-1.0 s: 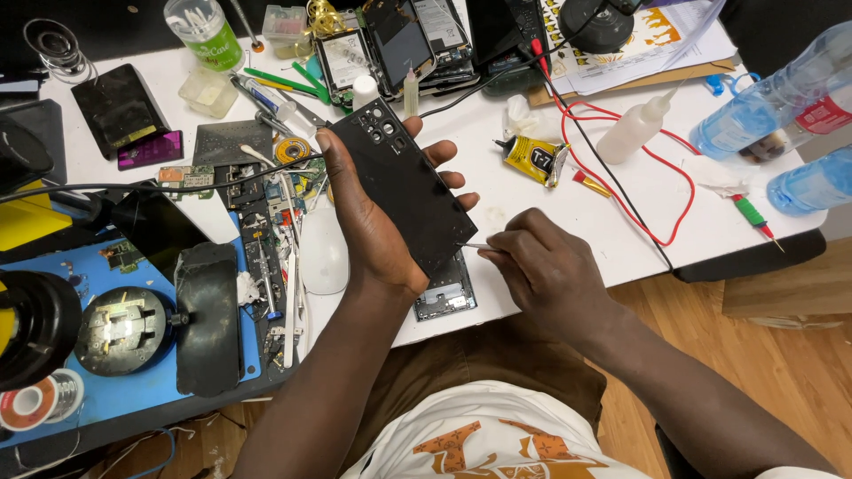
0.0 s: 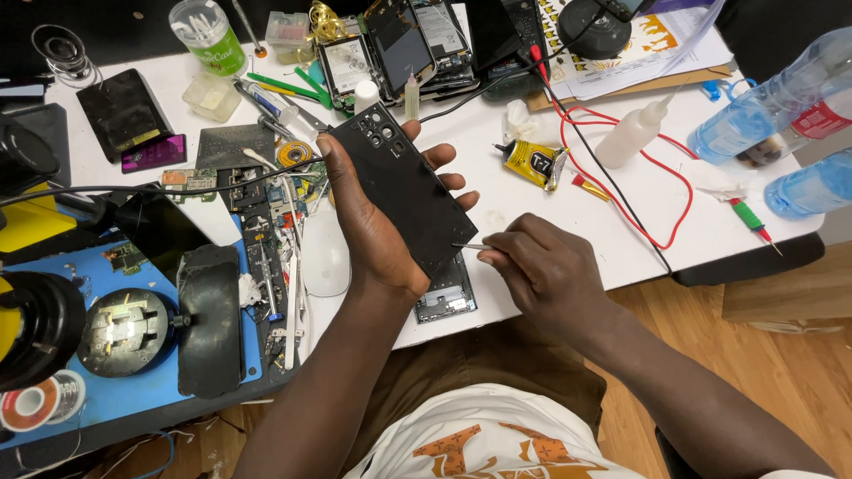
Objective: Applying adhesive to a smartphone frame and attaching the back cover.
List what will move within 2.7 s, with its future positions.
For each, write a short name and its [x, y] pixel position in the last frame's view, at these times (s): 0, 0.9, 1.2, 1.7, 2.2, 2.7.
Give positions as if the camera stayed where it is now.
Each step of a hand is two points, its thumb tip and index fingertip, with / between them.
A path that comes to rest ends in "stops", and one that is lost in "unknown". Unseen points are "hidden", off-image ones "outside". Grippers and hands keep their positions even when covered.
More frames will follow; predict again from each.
black phone back cover: [403, 189] [396, 188] [395, 188] [399, 188] [400, 189] [447, 229]
thin metal tool: [477, 247] [486, 227] [485, 228] [486, 232] [489, 248] [510, 235]
left hand: [316, 148]/[415, 129] [310, 155]/[402, 127] [308, 158]/[401, 126] [312, 149]/[409, 129] [313, 150]/[411, 129] [440, 154]/[501, 176]
right hand: [485, 250]/[491, 243] [493, 236]/[497, 217] [490, 241]/[495, 226] [493, 240]/[505, 230] [491, 244]/[498, 242] [510, 240]/[523, 229]

